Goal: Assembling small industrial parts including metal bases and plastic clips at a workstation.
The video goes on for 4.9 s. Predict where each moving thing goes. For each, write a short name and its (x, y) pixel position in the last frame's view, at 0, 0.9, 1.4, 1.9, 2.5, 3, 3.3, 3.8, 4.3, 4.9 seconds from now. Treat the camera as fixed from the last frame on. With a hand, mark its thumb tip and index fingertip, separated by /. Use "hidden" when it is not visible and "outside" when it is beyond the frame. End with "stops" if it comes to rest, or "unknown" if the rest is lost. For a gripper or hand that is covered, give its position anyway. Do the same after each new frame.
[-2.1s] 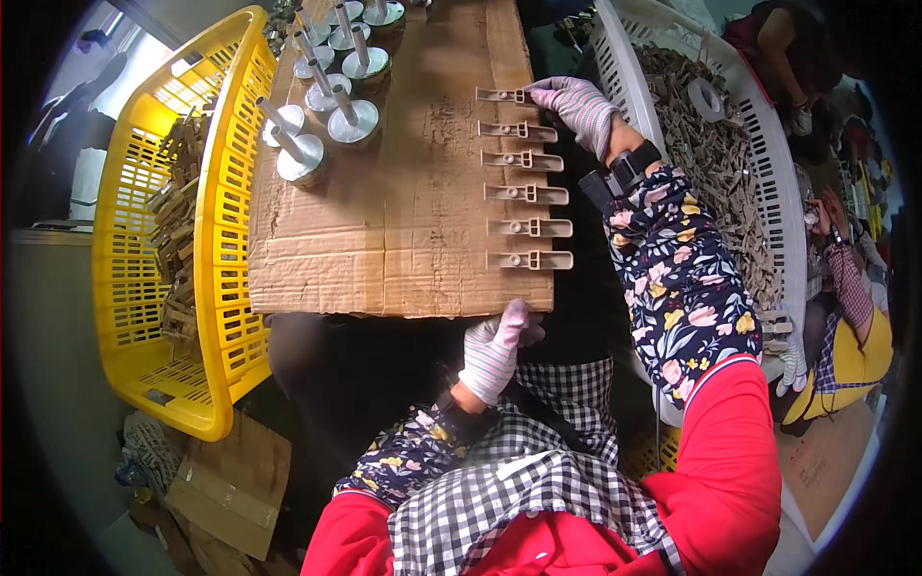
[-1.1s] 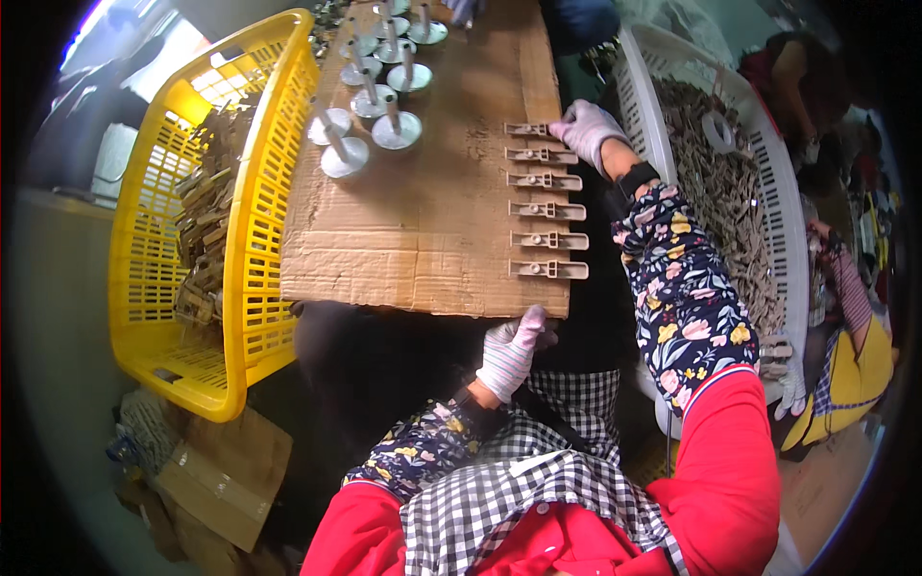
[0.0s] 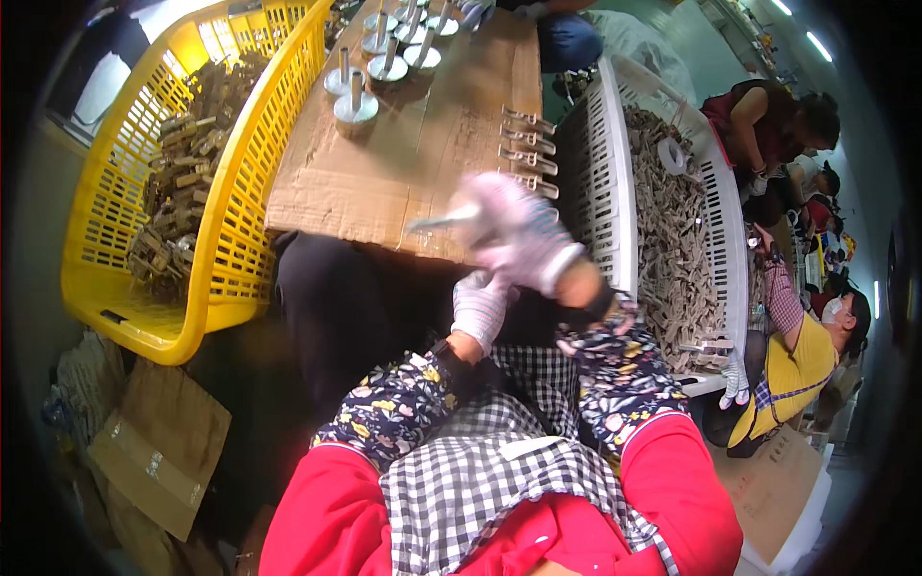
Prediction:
round metal base with stem: (473, 216) (515, 208) (510, 204) (506, 200) (516, 192) (515, 181) (526, 180) (523, 157) (521, 146) (513, 118)
set of beige plastic clips: (529, 161) (529, 161) (529, 161) (529, 161) (529, 154) (524, 171) (535, 142) (527, 137) (526, 129) (521, 101)
left hand: (512, 264)/(514, 282) (526, 256)/(528, 278) (536, 153)/(528, 167) (514, 227)/(486, 168) (527, 209)/(499, 202) (522, 186)/(505, 201) (527, 185)/(499, 181) (527, 137)/(498, 165) (519, 116)/(502, 144) (517, 86)/(494, 114)
right hand: (492, 234)/(483, 174) (534, 243)/(522, 186) (514, 231)/(514, 187) (520, 199)/(515, 185) (530, 184)/(524, 177) (516, 227)/(525, 163) (523, 205)/(526, 160) (529, 187)/(535, 143) (525, 174)/(532, 114) (522, 141)/(533, 98)

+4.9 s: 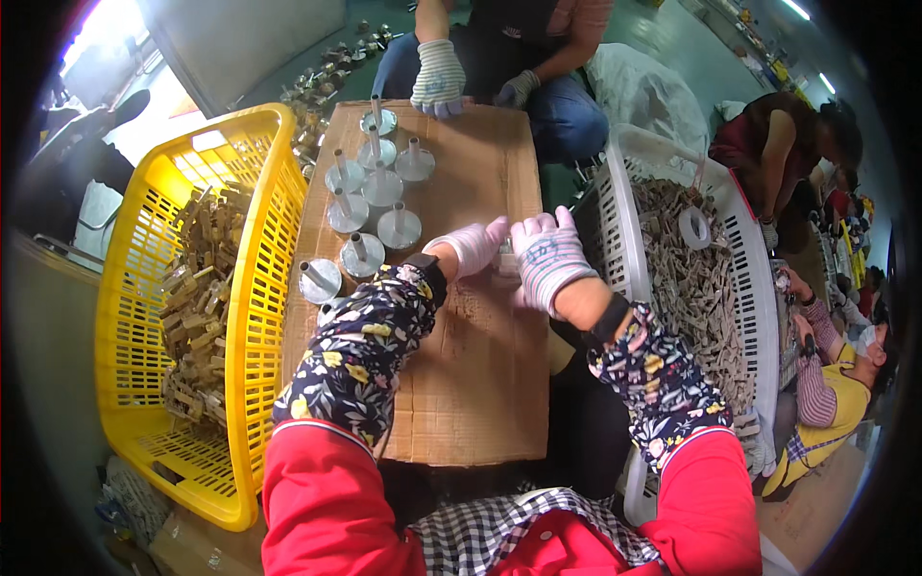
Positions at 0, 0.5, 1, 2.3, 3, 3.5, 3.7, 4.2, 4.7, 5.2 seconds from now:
round metal base with stem: (509, 256) hidden hidden hidden (504, 238) (512, 218) hidden hidden hidden hidden
set of beige plastic clips: (509, 265) hidden hidden hidden hidden hidden (555, 241) (552, 241) (550, 194) hidden
left hand: (507, 221)/(489, 248) (507, 182)/(497, 204) (506, 153)/(498, 162) (523, 292)/(515, 298) (504, 217)/(494, 222) (513, 183)/(506, 215) (530, 176)/(514, 192) (521, 176)/(503, 192) (526, 138)/(507, 156) (520, 138)/(514, 148)
right hand: (520, 291)/(528, 230) (518, 241)/(521, 196) (525, 201)/(523, 156) (538, 347)/(543, 308) (511, 273)/(518, 226) (525, 248)/(531, 202) (539, 225)/(540, 199) (539, 233)/(554, 220) (534, 191)/(530, 166) (534, 184)/(536, 141)

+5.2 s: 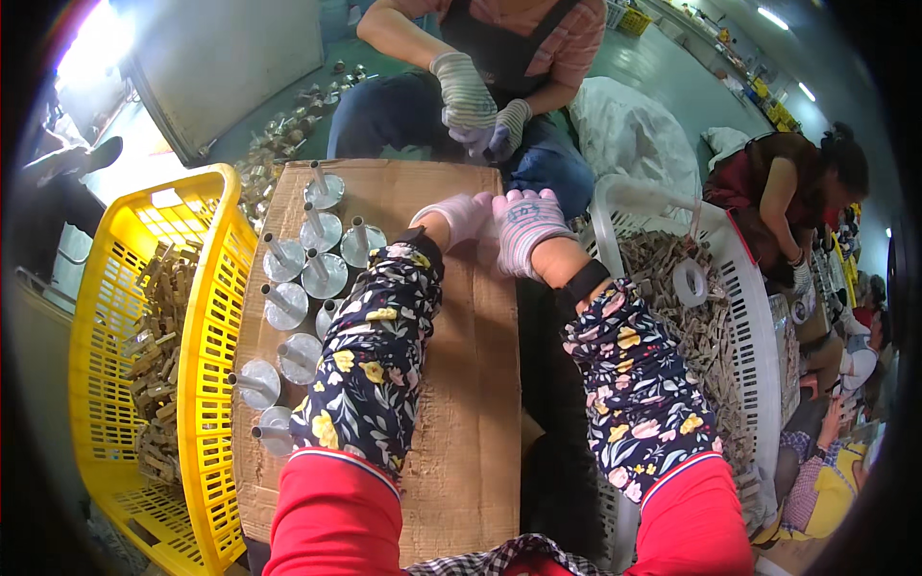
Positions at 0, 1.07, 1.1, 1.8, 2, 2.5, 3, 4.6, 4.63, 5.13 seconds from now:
round metal base with stem: hidden (438, 568) outside outside outside outside outside outside outside outside
set of beige plastic clips: hidden (465, 547) (461, 556) outside outside outside outside outside outside outside
left hand: (485, 200)/(481, 211) outside/(419, 566) outside/(420, 572) outside outside outside outside outside outside outside
right hand: (503, 258)/(504, 204) outside outside outside outside outside outside outside outside outside

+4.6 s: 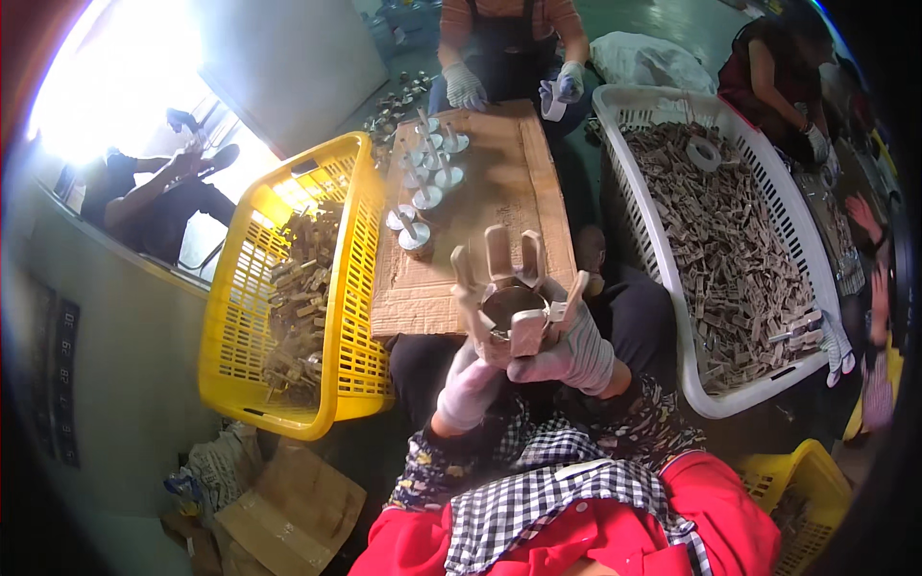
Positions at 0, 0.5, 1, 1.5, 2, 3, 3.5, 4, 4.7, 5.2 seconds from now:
round metal base with stem: (511, 308) (505, 317) (482, 352) (481, 341) (484, 349) (551, 287) (538, 318) (517, 343) (274, 259) hidden
set of beige plastic clips: (516, 285) (501, 295) (460, 331) (465, 319) (474, 323) (550, 273) (547, 305) (514, 316) (272, 236) hidden
left hand: (497, 361)/(519, 323) (481, 377)/(501, 320) (493, 363)/(493, 325) (492, 351)/(503, 314) (492, 369)/(515, 330) (487, 343)/(510, 300) (492, 338)/(520, 301) (485, 358)/(539, 353) (294, 280)/(281, 281) (527, 361)/(507, 297)
right hand: (508, 369)/(509, 277) (516, 374)/(523, 265) (507, 413)/(508, 300) (490, 401)/(509, 302) (499, 383)/(518, 312) (529, 347)/(551, 256) (513, 375)/(540, 279) (534, 360)/(520, 338) (524, 339)/(513, 320) (558, 290)/(577, 280)

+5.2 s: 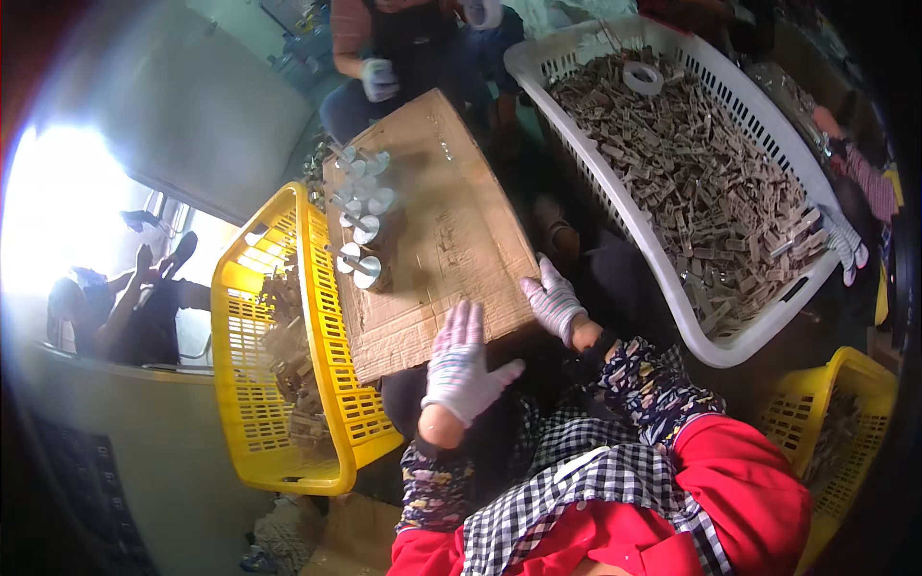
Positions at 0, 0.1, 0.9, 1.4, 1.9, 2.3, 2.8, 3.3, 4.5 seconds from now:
bunch of stemmed metal bases: hidden hidden hidden hidden (356, 267) (358, 233) (373, 241) (338, 343) (356, 396)
bunch of stemmed metal bases: hidden hidden hidden hidden (353, 191) (361, 184) (377, 183) (501, 189) (575, 351)
left hand: (514, 363)/(472, 306) (539, 359)/(504, 293) (537, 358)/(509, 292) (474, 326)/(436, 297) (342, 231)/(323, 225) (360, 194)/(317, 200) (353, 207)/(344, 205) (322, 311)/(305, 291) (320, 368)/(318, 339)
right hand: (527, 277)/(546, 257) (523, 283)/(538, 261) (521, 288)/(530, 263) (527, 288)/(537, 256) (368, 159)/(373, 101) (329, 185)/(338, 171) (363, 205)/(361, 196) (537, 143)/(502, 146) (583, 313)/(570, 296)

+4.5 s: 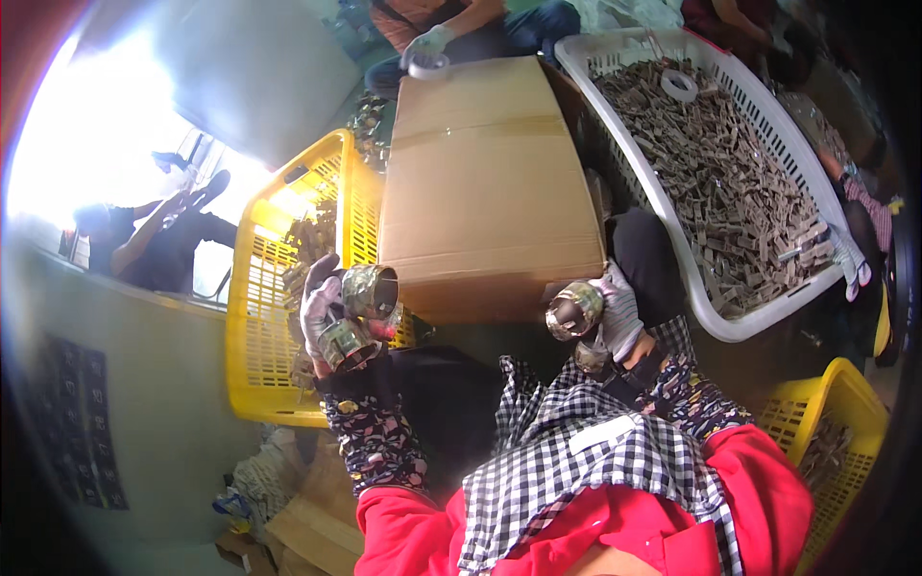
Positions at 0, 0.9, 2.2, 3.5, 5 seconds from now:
bunch of stemmed metal bases: (360, 314) (407, 321) (510, 343) (516, 374) (545, 391)
left hand: (333, 276)/(337, 255) (363, 295)/(381, 266) (473, 291)/(499, 273) (491, 334)/(504, 320) (533, 349)/(543, 344)
right hand: (591, 280)/(581, 264) (580, 284)/(573, 268) (511, 274)/(513, 263) (548, 323)/(538, 315) (558, 334)/(543, 336)

